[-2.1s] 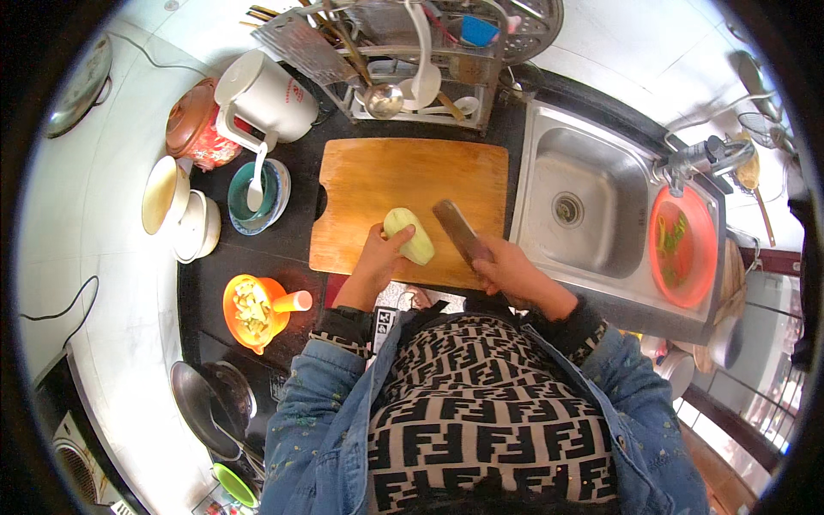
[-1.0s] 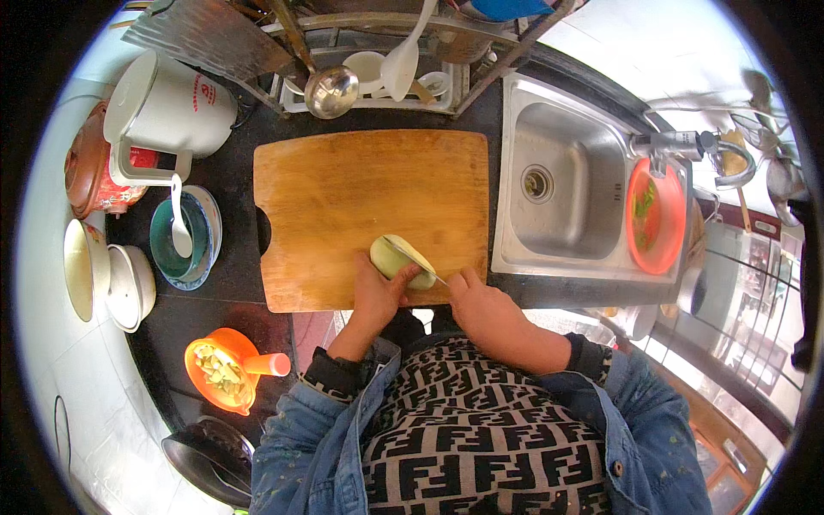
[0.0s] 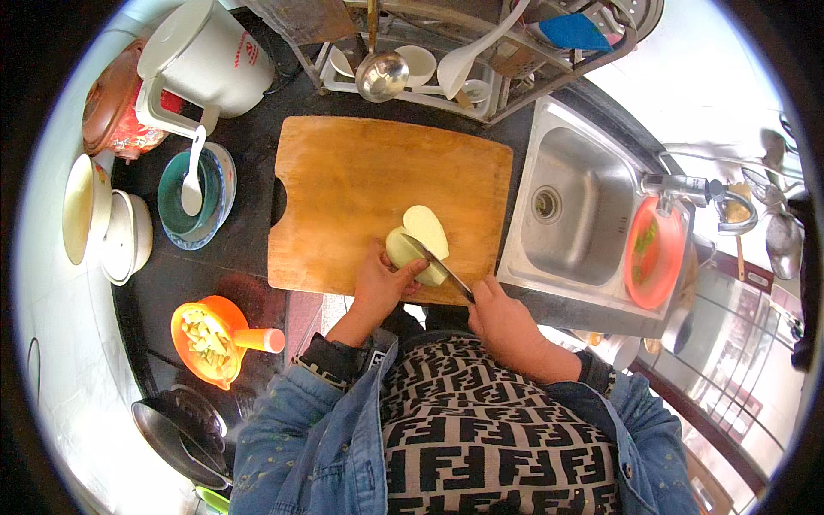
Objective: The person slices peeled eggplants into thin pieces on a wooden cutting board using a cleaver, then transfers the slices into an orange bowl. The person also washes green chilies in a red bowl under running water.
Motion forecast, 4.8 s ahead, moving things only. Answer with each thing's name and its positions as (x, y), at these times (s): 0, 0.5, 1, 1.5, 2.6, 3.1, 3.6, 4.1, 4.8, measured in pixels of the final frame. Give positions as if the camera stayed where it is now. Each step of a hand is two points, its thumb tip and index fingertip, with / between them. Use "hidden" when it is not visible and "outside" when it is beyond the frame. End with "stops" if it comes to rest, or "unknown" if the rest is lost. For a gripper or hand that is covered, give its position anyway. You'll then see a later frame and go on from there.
cleaver with wooden handle: (435, 264) (427, 259) (423, 255) (415, 246) (416, 257) (408, 251) (495, 252) (488, 254) (480, 254)
peeled eggplant: (412, 255) (408, 255) (411, 257) (407, 256) (403, 253) (402, 253) (408, 250) (408, 259) (355, 227)
left hand: (424, 261)/(403, 253) (419, 259)/(399, 251) (420, 260)/(401, 252) (415, 261)/(397, 254) (412, 259)/(395, 260) (410, 257)/(392, 253) (420, 254)/(383, 234) (409, 250)/(384, 228) (357, 241)/(339, 208)
right hand: (474, 312)/(481, 300) (469, 304)/(470, 293) (462, 300)/(462, 286) (445, 284)/(451, 273) (451, 295)/(452, 279) (439, 283)/(443, 272) (511, 290)/(520, 281) (505, 290)/(511, 281) (498, 289)/(502, 279)

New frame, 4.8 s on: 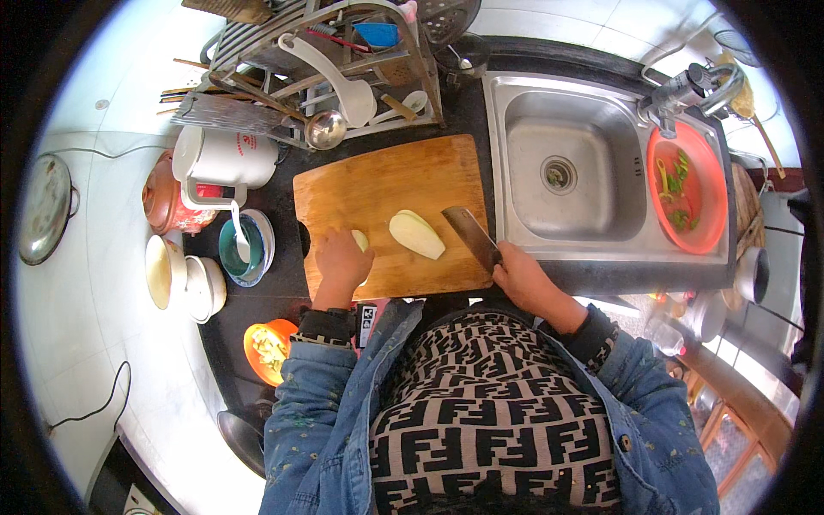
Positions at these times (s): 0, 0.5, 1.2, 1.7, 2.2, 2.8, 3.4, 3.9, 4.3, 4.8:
cleaver with wooden handle: (471, 238) (484, 235) (427, 237) (423, 238) (424, 233) (424, 243) (413, 238) (441, 219) (477, 228) (480, 238)
peeled eggplant piece: (417, 234) (419, 240) (421, 244) (423, 243) (422, 244) (420, 245) (417, 242) (420, 244) (434, 246) (429, 246)
left hand: (369, 254)/(350, 232) (407, 240)/(417, 225) (418, 242)/(403, 241) (421, 241)/(403, 240) (424, 244)/(405, 244) (422, 246)/(406, 245) (418, 246)/(404, 244) (407, 249)/(398, 227) (429, 235)/(436, 222) (411, 259)/(427, 228)
right hand: (498, 267)/(502, 257) (509, 265)/(513, 257) (460, 264)/(459, 252) (458, 270)/(459, 254) (453, 262)/(454, 248) (454, 269)/(456, 254) (440, 262)/(443, 249) (471, 257)/(474, 240) (498, 268)/(502, 254) (498, 273)/(503, 260)

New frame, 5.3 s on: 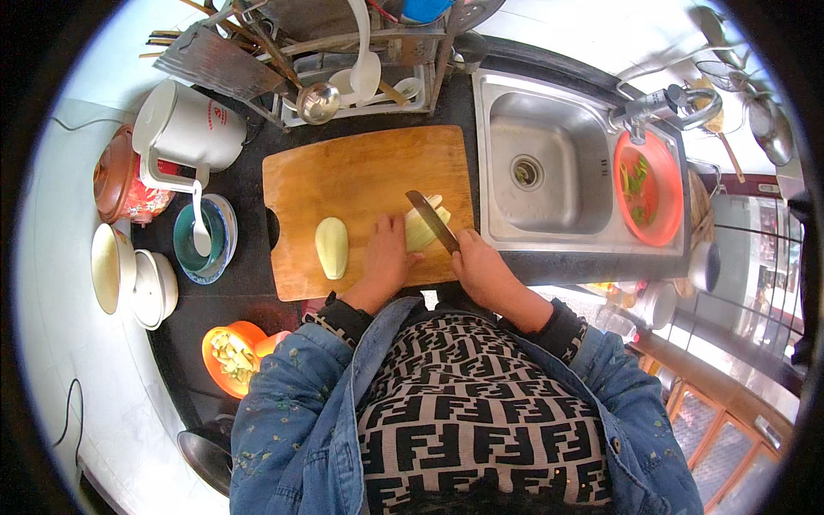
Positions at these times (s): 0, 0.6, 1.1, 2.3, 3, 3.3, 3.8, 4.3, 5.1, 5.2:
cleaver with wooden handle: (433, 220) (408, 209) (477, 221) (244, 332) (289, 273) (289, 270) (366, 207) (421, 229) (407, 212) (407, 213)
peeled eggplant piece: (424, 225) (425, 220) (419, 214) (222, 358) (248, 335) hidden hidden hidden hidden hidden
peeled eggplant: (332, 247) (332, 247) (332, 247) (332, 247) (332, 247) (332, 247) (332, 247) (346, 240) (399, 227) (400, 227)
left hand: (418, 253)/(402, 219) (417, 251)/(402, 224) (415, 227)/(393, 196) (237, 346)/(202, 354) (261, 353)/(235, 337) (266, 348)/(244, 334) (228, 343)/(223, 340) (353, 237)/(327, 231) (399, 224)/(376, 227) (399, 223)/(376, 227)
right hand: (457, 254)/(461, 246) (428, 240)/(432, 231) (485, 249)/(484, 243) (273, 345)/(271, 338) (320, 295)/(322, 293) (319, 294)/(322, 290) (389, 239)/(388, 237) (440, 252)/(439, 253) (449, 245)/(442, 226) (445, 244)/(441, 228)

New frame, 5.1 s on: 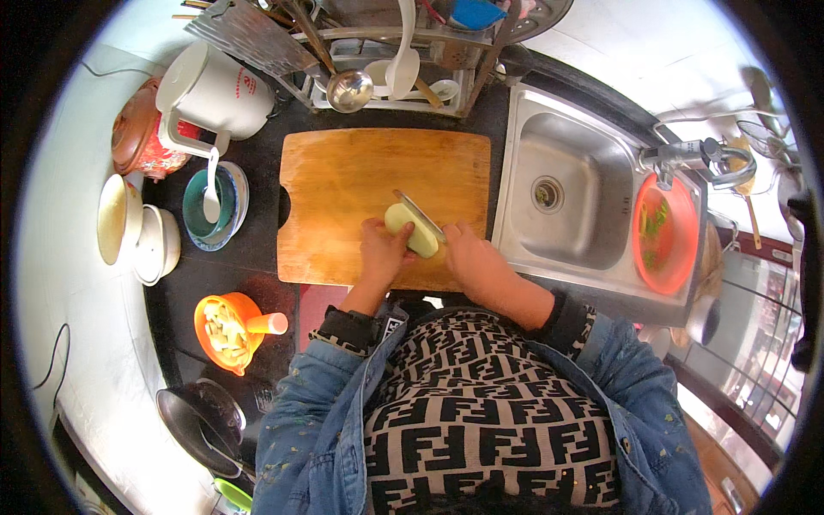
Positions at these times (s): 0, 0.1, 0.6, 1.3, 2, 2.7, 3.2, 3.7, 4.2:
cleaver with wooden handle: (421, 216) (421, 218) (419, 219) (427, 231) (417, 219) (409, 225) (423, 229) (513, 243) (498, 242)
left hand: (411, 226)/(387, 224) (411, 224)/(387, 224) (418, 230)/(394, 227) (415, 228)/(395, 224) (417, 229)/(399, 225) (409, 235)/(399, 232) (394, 226)/(385, 224) (447, 207)/(456, 197) (410, 207)/(415, 202)
right hand: (457, 257)/(453, 237) (454, 255)/(452, 238) (447, 251)/(446, 236) (454, 265)/(457, 246) (443, 249)/(446, 236) (435, 256)/(437, 243) (456, 266)/(456, 248) (517, 282)/(522, 267) (508, 280)/(510, 263)

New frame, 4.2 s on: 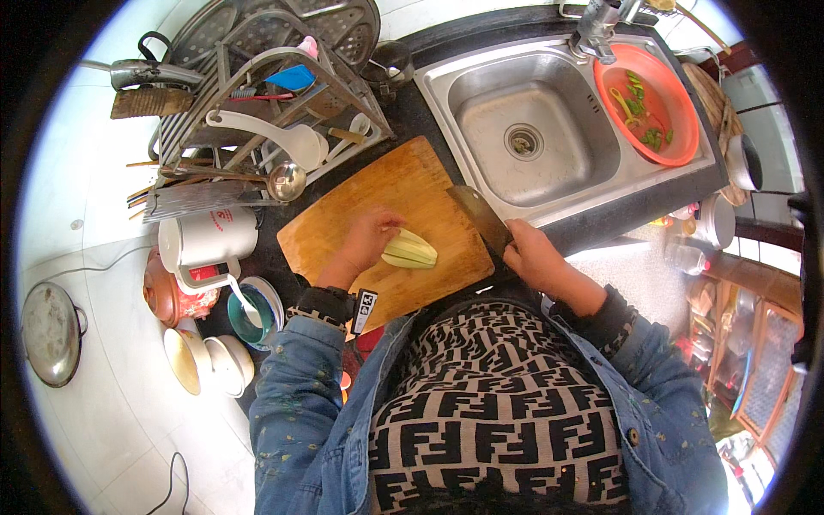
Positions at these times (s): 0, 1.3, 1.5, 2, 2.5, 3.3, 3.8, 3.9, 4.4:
cleaver with wooden handle: (482, 219) (418, 242) (418, 242) (410, 230) (405, 255) (466, 207) (419, 220) (423, 222) (392, 242)
peeled eggplant: (409, 250) (418, 247) (422, 245) (424, 242) (424, 241) (414, 246) (410, 231) (412, 232) (390, 241)
left hand: (397, 234)/(399, 227) (420, 274)/(386, 249) (421, 271)/(390, 247) (422, 269)/(395, 245) (419, 270)/(396, 254) (418, 265)/(382, 246) (421, 239)/(394, 229) (420, 240)/(395, 229) (400, 254)/(369, 246)
right hand: (510, 247)/(505, 231) (451, 261)/(449, 250) (448, 261)/(450, 252) (438, 250)/(438, 240) (438, 271)/(435, 260) (479, 226)/(482, 220) (437, 243)/(433, 240) (443, 240)/(436, 236) (413, 276)/(404, 260)

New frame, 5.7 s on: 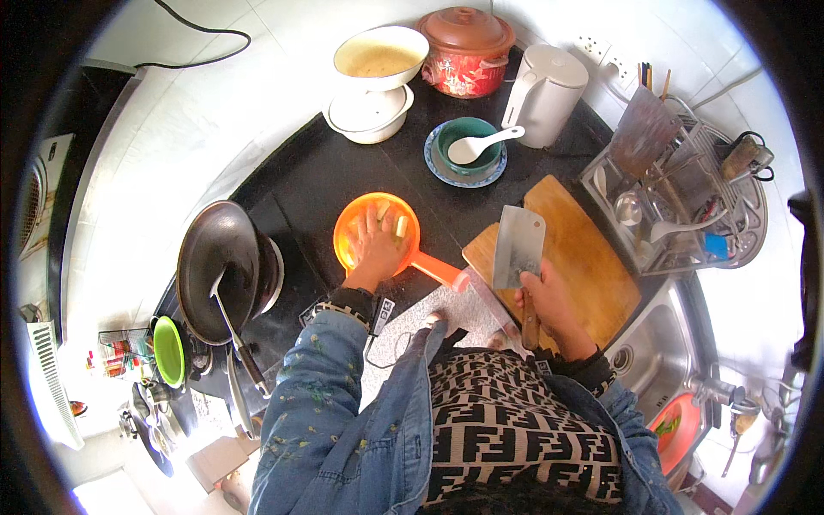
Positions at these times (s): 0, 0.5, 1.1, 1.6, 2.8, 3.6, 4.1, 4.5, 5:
cleaver with wooden handle: (519, 247) (532, 247) (543, 256) (544, 250) (550, 266) (553, 266) (553, 263) (558, 267) (559, 266)
left hand: (407, 238)/(393, 208) (391, 229)/(388, 205) (389, 260)/(383, 217) (384, 251)/(381, 208) (369, 265)/(369, 220) (401, 246)/(395, 206) (395, 250)/(398, 213) (404, 247)/(404, 218) (381, 254)/(368, 211)
right hand: (522, 273)/(518, 267) (536, 275)/(532, 268) (547, 282)/(543, 272) (546, 277)/(541, 267) (551, 292)/(548, 284) (556, 293)/(552, 285) stops

